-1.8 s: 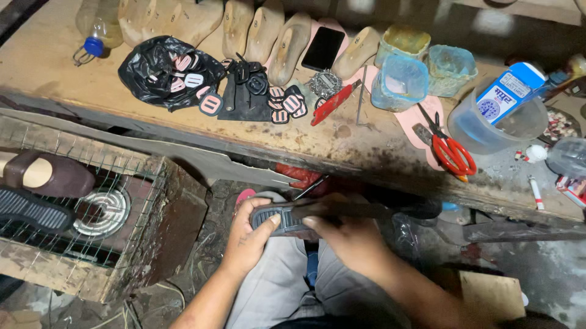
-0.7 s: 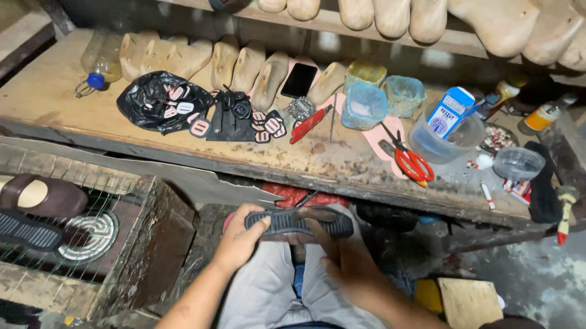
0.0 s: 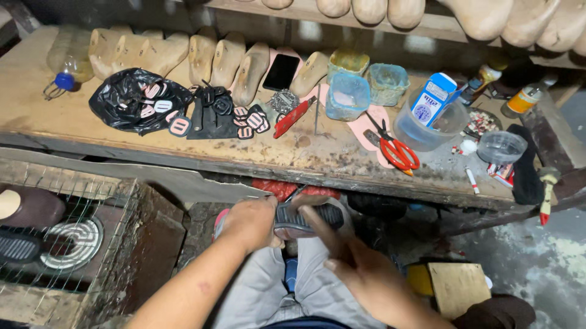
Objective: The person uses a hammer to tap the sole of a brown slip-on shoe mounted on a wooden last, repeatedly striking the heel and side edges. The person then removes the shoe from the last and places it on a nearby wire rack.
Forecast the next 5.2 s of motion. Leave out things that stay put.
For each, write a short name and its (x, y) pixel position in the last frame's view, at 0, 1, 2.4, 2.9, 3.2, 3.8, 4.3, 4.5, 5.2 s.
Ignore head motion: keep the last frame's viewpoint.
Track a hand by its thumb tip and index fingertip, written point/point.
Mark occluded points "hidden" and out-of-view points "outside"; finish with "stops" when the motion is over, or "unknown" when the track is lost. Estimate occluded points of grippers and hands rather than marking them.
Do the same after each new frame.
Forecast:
brown shoe on wooden last: (295, 220) (294, 218) (293, 219) (289, 220) (280, 224) (244, 270) (242, 272) (242, 271) (195, 241)
hammer: (320, 227) (425, 215) (339, 242) (421, 276) (306, 231) (294, 228) (270, 215) (255, 229) (274, 233)
left hand: (276, 246)/(268, 211) (282, 242)/(291, 198) (260, 216)/(254, 185) (240, 215)/(247, 202) (260, 247)/(249, 207) (230, 243)/(235, 222) (231, 245)/(234, 234) (235, 239)/(238, 231) (165, 213)/(151, 204)
right hand: (336, 268)/(345, 254) (402, 254)/(394, 245) (347, 274)/(356, 252) (304, 272)/(315, 247) (309, 264)/(316, 251) (274, 248)/(274, 244) (256, 250)/(264, 248) (243, 254)/(263, 242) (271, 256)/(266, 241)

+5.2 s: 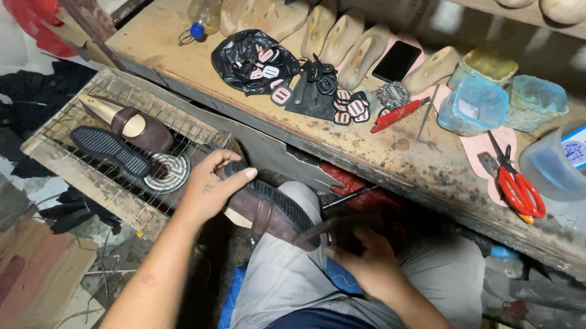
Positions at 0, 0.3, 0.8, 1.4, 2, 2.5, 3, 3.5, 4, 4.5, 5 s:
brown shoe on wooden last: (267, 208) (264, 202) (264, 199) (262, 200) (260, 196) (264, 200) (270, 201) (274, 205) (280, 202) (281, 206) (290, 214)
hammer: (341, 227) (338, 232) (321, 225) (334, 252) (322, 236) (337, 262) (324, 205) (354, 247) (329, 238) (353, 264) (332, 215)
left hand: (250, 174)/(240, 162) (251, 160)/(241, 163) (257, 154)/(245, 159) (250, 154)/(238, 159) (249, 152)/(238, 155) (252, 155)/(242, 159) (262, 154)/(249, 155) (263, 158)/(252, 160) (275, 159)/(263, 159) (273, 160)/(260, 157) (285, 170)/(275, 168)
right hand: (332, 248)/(330, 232) (321, 237)/(322, 214) (302, 223)/(302, 202) (315, 245)/(312, 220) (306, 231)/(304, 208) (318, 247)/(316, 222) (301, 212)/(315, 180) (332, 245)/(336, 222) (308, 228)/(309, 205) (327, 255)/(335, 250) (314, 218)/(318, 214)

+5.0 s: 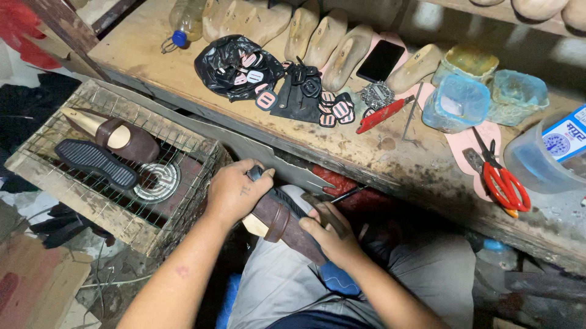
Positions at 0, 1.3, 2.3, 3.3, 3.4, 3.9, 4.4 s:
brown shoe on wooden last: (279, 219) (278, 255) (280, 255) (284, 254) (285, 255) (290, 256) (291, 254)
hammer: (322, 218) (332, 271) (332, 267) (327, 260) (324, 255) (316, 233) (309, 192)
left hand: (272, 175)/(262, 173) (286, 199)/(278, 201) (290, 202)/(283, 203) (287, 189)/(286, 197) (289, 189)/(285, 201) (291, 183)/(287, 203) (279, 191)/(294, 198)
right hand: (304, 221)/(309, 217) (307, 266)/(318, 268) (310, 265)/(322, 269) (306, 255)/(316, 256) (301, 247)/(313, 248) (297, 228)/(309, 229) (292, 195)/(298, 184)

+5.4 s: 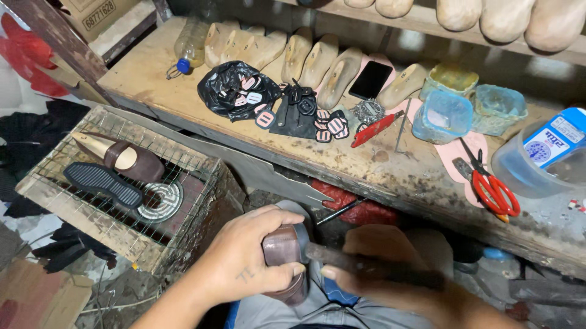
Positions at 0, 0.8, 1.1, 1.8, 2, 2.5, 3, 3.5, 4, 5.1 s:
brown shoe on wooden last: (286, 260) (278, 275) (254, 227) (256, 219) (258, 216) (261, 215) (260, 216) (261, 216) (268, 220) (258, 222)
hammer: (371, 266) (347, 324) (354, 299) (320, 270) (311, 252) (316, 261) (327, 275) (321, 260) (316, 239) (310, 246)
left hand: (293, 273)/(295, 221) (257, 257)/(289, 261) (236, 240)/(257, 226) (250, 221)/(251, 209) (255, 219)/(253, 205) (257, 219)/(253, 202) (257, 220)/(252, 202) (255, 220)/(254, 206) (262, 225)/(258, 205) (250, 231)/(247, 212)
right hand: (322, 275)/(346, 268) outside/(363, 324) (318, 301)/(339, 300) (295, 263)/(307, 264) (292, 250)/(301, 252) (294, 253)/(304, 254) (306, 269)/(313, 269) (300, 269)/(308, 260) (297, 245)/(294, 231) (292, 270)/(300, 236)

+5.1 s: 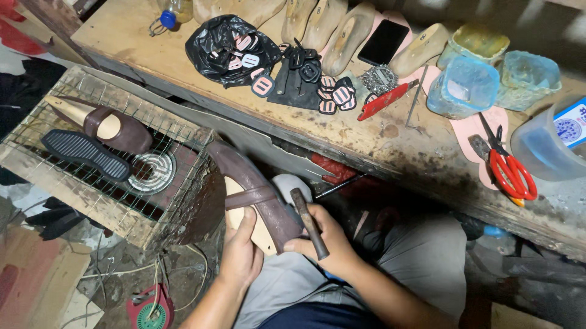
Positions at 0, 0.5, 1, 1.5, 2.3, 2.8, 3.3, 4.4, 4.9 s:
brown shoe on wooden last: (255, 198) (258, 201) (261, 200) (258, 200) (267, 207) (269, 206) (259, 204) (269, 200) (273, 203)
hammer: (309, 224) (332, 243) (321, 246) (333, 259) (315, 210) (331, 218) (336, 231) (323, 237) (333, 222)
left hand: (246, 208)/(243, 188) (254, 161)/(247, 166) (258, 161)/(246, 159) (253, 162)/(238, 162) (265, 175)/(221, 161) (269, 178)/(221, 159) (254, 170)/(229, 158) (276, 176)/(228, 151) (280, 180)/(239, 148)
right hand: (290, 248)/(299, 214) (309, 247)/(316, 241) (297, 247)/(312, 245) (310, 256)/(322, 253) (298, 203)/(299, 209) (313, 223)/(313, 215) (319, 235)/(325, 230) (296, 239)/(315, 244) (313, 223)/(322, 234)

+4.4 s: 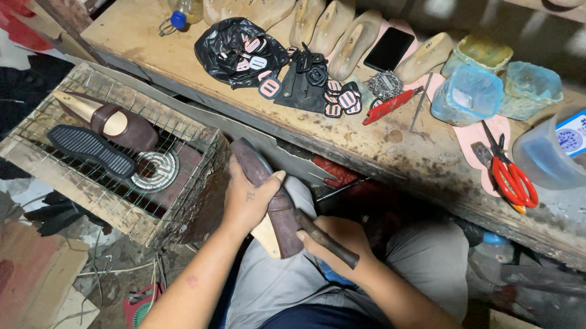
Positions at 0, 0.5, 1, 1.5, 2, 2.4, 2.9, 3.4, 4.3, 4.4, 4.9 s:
brown shoe on wooden last: (273, 201) (277, 203) (279, 207) (276, 227) (282, 229) (281, 227) (288, 232) (285, 229) (290, 250) (291, 252) (295, 250)
hammer: (326, 239) (336, 225) (336, 222) (339, 235) (343, 229) (334, 247) (325, 233) (327, 252) (336, 265) (334, 261) (335, 239)
left hand: (281, 177)/(233, 151) (284, 181)/(245, 148) (290, 190)/(239, 154) (275, 178)/(263, 164) (287, 184)/(273, 174) (278, 172)/(264, 162) (289, 176)/(270, 164) (284, 173)/(268, 164) (279, 188)/(286, 191) (281, 187)/(289, 191) (284, 184)/(291, 192)
right hand: (299, 240)/(317, 246) (315, 225)/(325, 236) (304, 219)/(318, 237) (318, 231)/(327, 243) (314, 220)/(328, 236) (308, 243)/(323, 249) (303, 226)/(318, 234) (303, 240)/(316, 243) (307, 254)/(324, 257) (306, 248)/(322, 252) (307, 230)/(322, 238)

